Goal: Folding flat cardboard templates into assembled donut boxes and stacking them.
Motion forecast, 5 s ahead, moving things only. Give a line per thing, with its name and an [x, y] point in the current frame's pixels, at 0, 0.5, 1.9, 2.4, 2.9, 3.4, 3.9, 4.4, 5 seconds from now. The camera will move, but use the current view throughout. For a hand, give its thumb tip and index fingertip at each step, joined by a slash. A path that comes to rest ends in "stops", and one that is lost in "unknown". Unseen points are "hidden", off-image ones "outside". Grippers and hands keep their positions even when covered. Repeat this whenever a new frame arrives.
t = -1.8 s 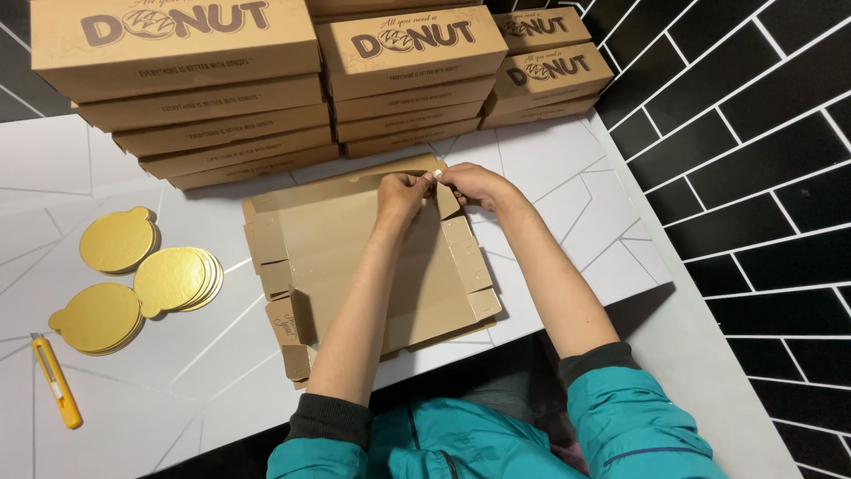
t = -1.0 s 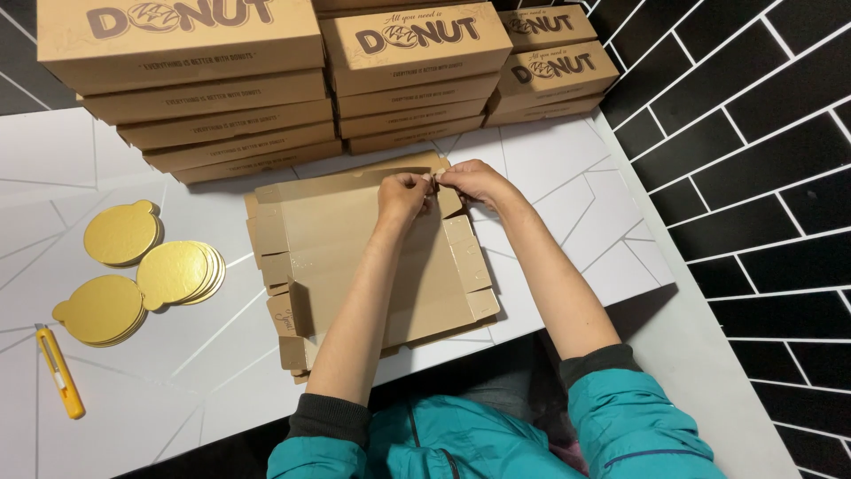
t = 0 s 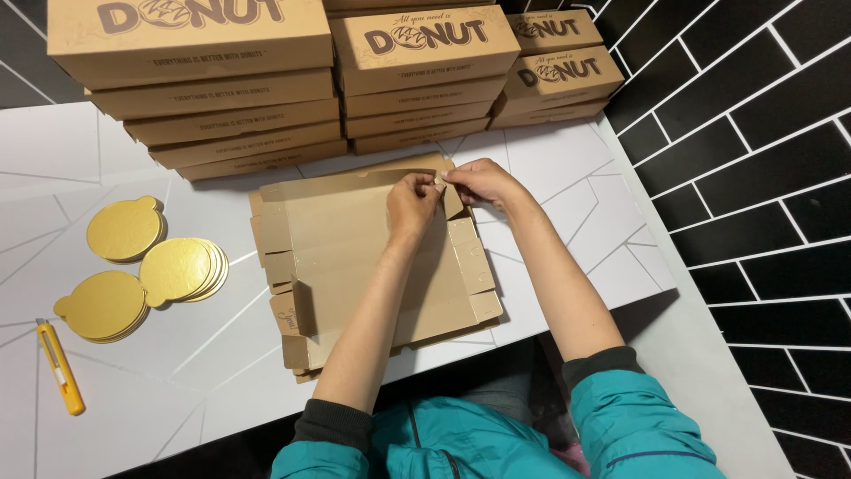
left hand: [438, 188]/[430, 181] [440, 190]/[441, 183] [290, 209]/[268, 197] [280, 212]/[261, 180] [270, 181]/[270, 192] [283, 203]/[279, 209] [284, 206]/[285, 212] [289, 204]/[288, 209] [278, 202]/[281, 200]
right hand: [444, 179]/[446, 182] [438, 188]/[431, 181] [322, 227]/[316, 201] [318, 230]/[315, 203] [318, 231]/[313, 207] [306, 216]/[299, 199] [295, 208]/[293, 202] [291, 207]/[290, 207] [282, 203]/[288, 209]

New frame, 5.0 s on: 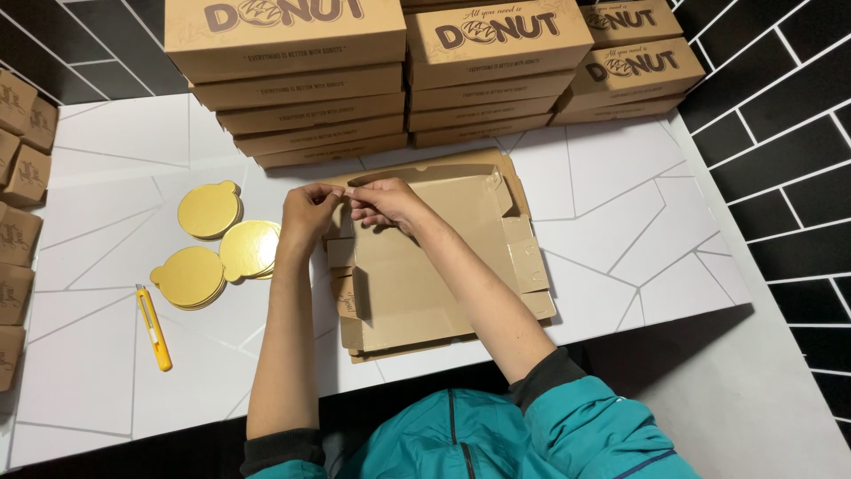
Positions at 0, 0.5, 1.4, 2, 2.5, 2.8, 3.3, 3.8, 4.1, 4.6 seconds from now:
left hand: [342, 192]/[344, 191] [333, 195]/[330, 200] [333, 199]/[337, 201] [332, 198]/[337, 199] [341, 197]/[345, 200] [346, 195]/[346, 195] [341, 195]/[341, 191] [342, 196]/[342, 194] [339, 198]/[341, 197] [448, 277]/[449, 256]
right hand: [346, 193]/[351, 199] [349, 193]/[352, 198] [349, 193]/[350, 193] [349, 191]/[351, 187] [354, 193]/[350, 188] [355, 205]/[350, 191] [359, 213]/[348, 201] [358, 211]/[348, 199] [374, 188]/[369, 177] [535, 216]/[534, 201]

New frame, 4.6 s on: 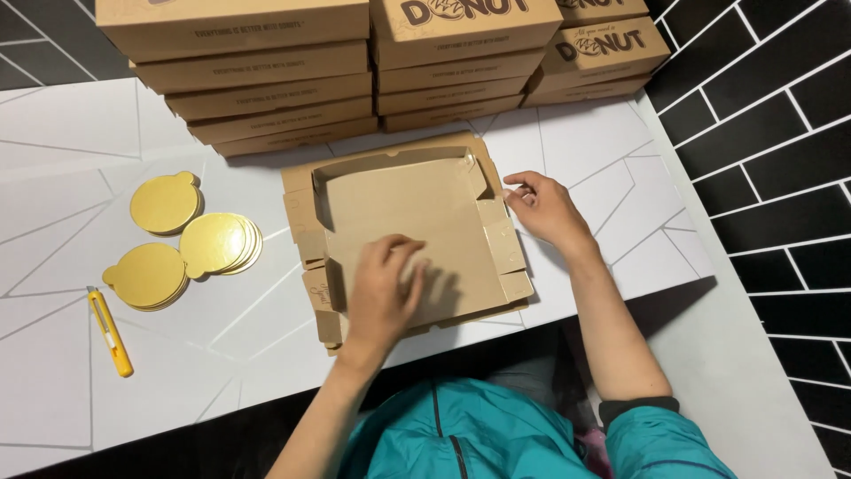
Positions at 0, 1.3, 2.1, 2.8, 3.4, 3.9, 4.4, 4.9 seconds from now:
brown cardboard donut box template: [406, 238] [405, 246] [409, 265] [410, 267] [406, 256] stops
left hand: [423, 264]/[423, 243] [490, 262]/[477, 235] [495, 253]/[482, 238] [503, 245]/[485, 246] [490, 244]/[463, 246] [479, 225]/[466, 234] [481, 224]/[464, 232] [498, 229]/[462, 242]
right hand: [509, 200]/[507, 184] [504, 215]/[499, 203] [490, 241]/[494, 238] [499, 241]/[504, 245] [499, 243]/[494, 233] [488, 227]/[490, 233] [483, 241]/[494, 241] [494, 244]/[503, 243]

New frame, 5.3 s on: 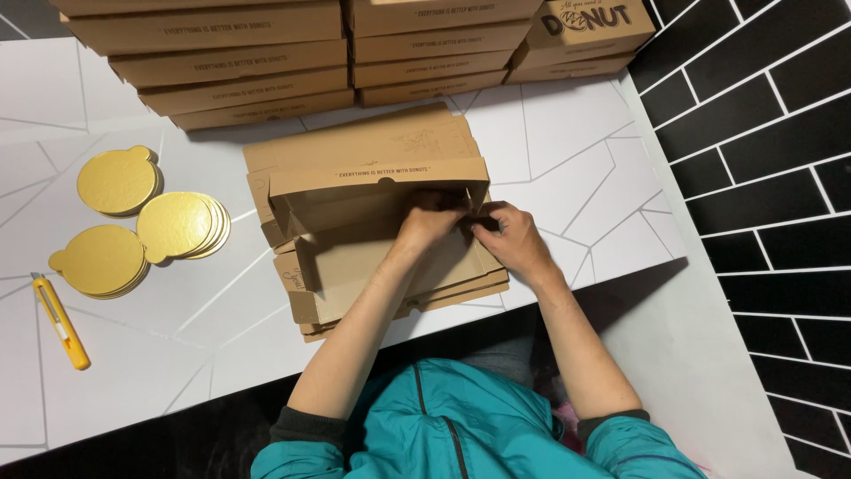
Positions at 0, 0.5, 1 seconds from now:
right hand: [467, 225]/[473, 223] [504, 222]/[493, 203] [482, 211]/[477, 202]

